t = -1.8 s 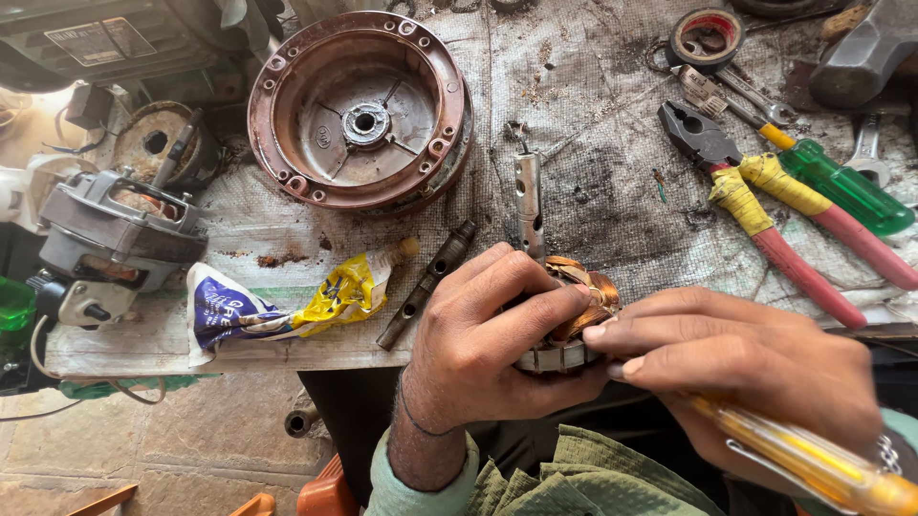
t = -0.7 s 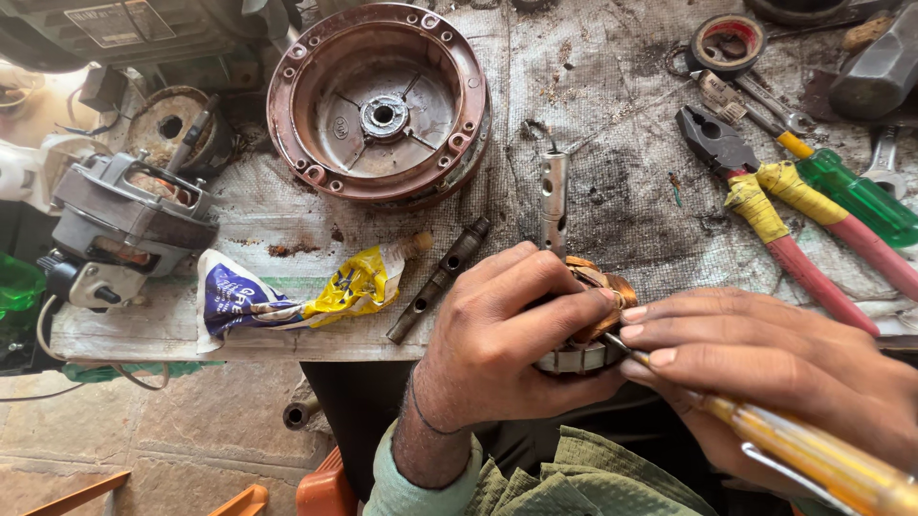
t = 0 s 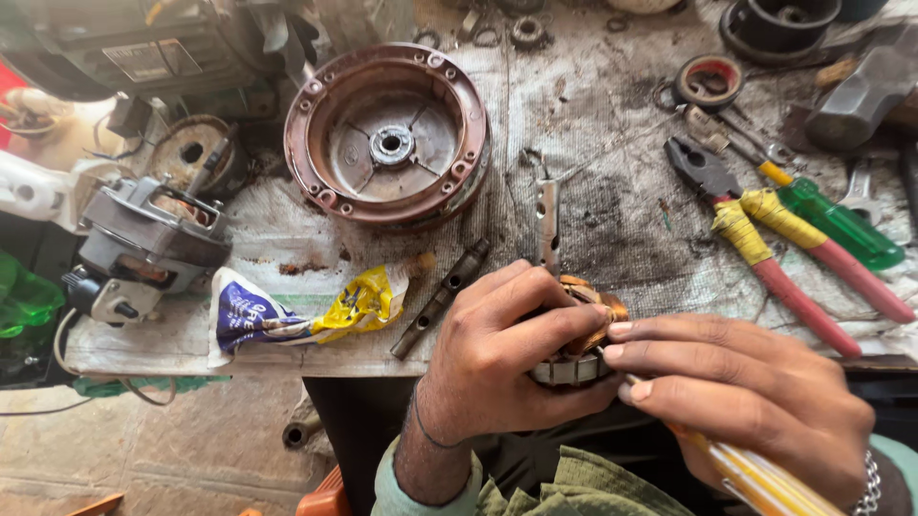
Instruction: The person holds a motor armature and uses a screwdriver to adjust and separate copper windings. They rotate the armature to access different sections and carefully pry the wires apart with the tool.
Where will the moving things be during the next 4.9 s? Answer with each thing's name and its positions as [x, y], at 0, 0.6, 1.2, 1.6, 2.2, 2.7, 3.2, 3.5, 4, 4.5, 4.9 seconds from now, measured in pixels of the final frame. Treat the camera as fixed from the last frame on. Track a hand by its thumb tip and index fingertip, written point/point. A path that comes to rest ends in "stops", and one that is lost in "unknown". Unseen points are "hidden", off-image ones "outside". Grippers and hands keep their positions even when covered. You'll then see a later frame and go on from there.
copper-wound motor armature with shaft: [574, 330] [561, 315] [586, 306] [598, 312] [607, 316] stops
yellow-handled tester screwdriver: [732, 463] [784, 430] [806, 412] [795, 401] [789, 398] [789, 426] [790, 420] [794, 383] [789, 411] stops
left hand: [613, 376]/[601, 321] [597, 347]/[575, 292] [638, 327]/[602, 275] [656, 341]/[599, 290] [657, 351]/[601, 313] [652, 354]/[599, 316] [652, 356]/[599, 314] [660, 350]/[594, 310] [655, 352]/[592, 313] [662, 355]/[594, 308] [663, 354]/[598, 310]
right hand: [634, 390]/[644, 375] [647, 379]/[686, 352] [670, 360]/[739, 326] [679, 352]/[737, 329] [677, 357]/[736, 330] [669, 381]/[718, 351] [655, 377]/[679, 369] [703, 357]/[761, 322] [668, 367]/[726, 337] [690, 368]/[679, 334] [713, 366]/[758, 347]

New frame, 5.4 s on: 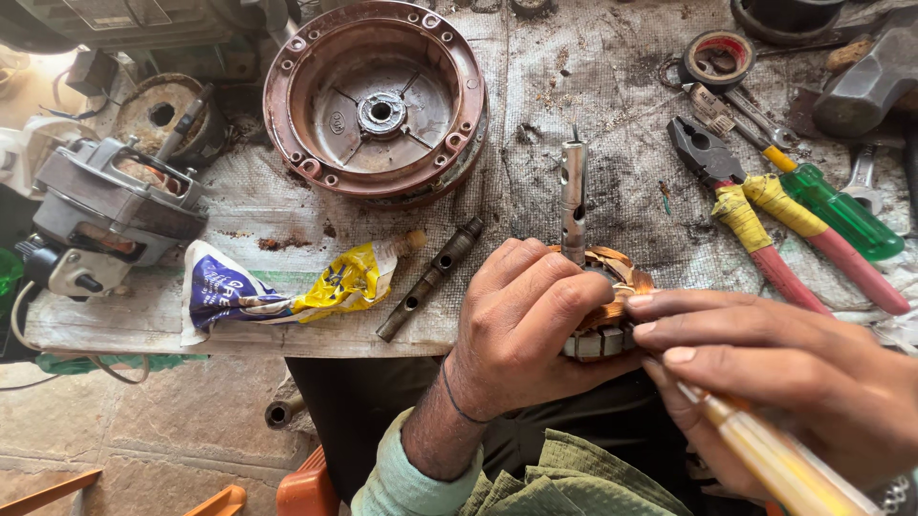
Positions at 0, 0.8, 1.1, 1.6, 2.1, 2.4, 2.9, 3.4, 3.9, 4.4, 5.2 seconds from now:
yellow-handled tester screwdriver: [746, 436] [773, 403] [760, 433] [773, 400] [796, 401] [781, 397] [762, 431] [784, 383] [769, 385] [780, 383] [781, 381]
left hand: [645, 343]/[605, 290] [645, 339]/[597, 309] [644, 340]/[594, 311] [646, 339]/[587, 314] [659, 342]/[595, 312] [650, 340]/[595, 312] [646, 337]/[586, 316] [649, 336]/[595, 312] [642, 330]/[582, 300] [651, 338]/[594, 315] [649, 335]/[589, 309]
right hand: [651, 367]/[678, 339] [666, 359]/[691, 325] [682, 377]/[729, 360] [675, 368]/[719, 333] [713, 367]/[783, 347] [690, 364]/[750, 328] [668, 393]/[718, 362] [689, 352]/[719, 347] [676, 353]/[675, 319] [700, 351]/[746, 336] [680, 338]/[686, 328]

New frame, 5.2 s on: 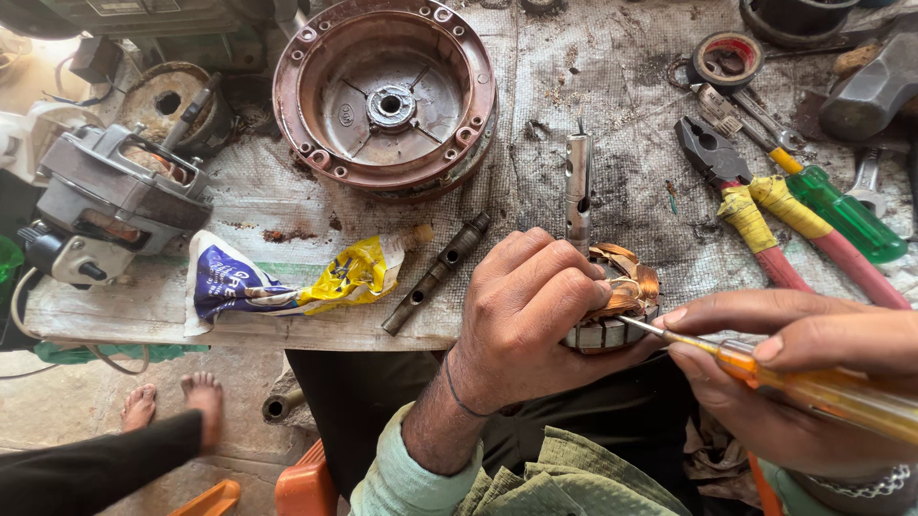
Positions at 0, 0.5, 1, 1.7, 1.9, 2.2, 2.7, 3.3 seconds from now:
yellow-handled tester screwdriver: [782, 381] [775, 394] [781, 375] [765, 407] [773, 376] [778, 375] [750, 419] [774, 383]
right hand: [682, 337]/[688, 328] [669, 349]/[717, 335] [683, 342]/[683, 330] [663, 360]/[743, 350] [678, 337]/[677, 317] [685, 338]/[683, 319] [650, 375]/[723, 356] [681, 343]/[682, 331]

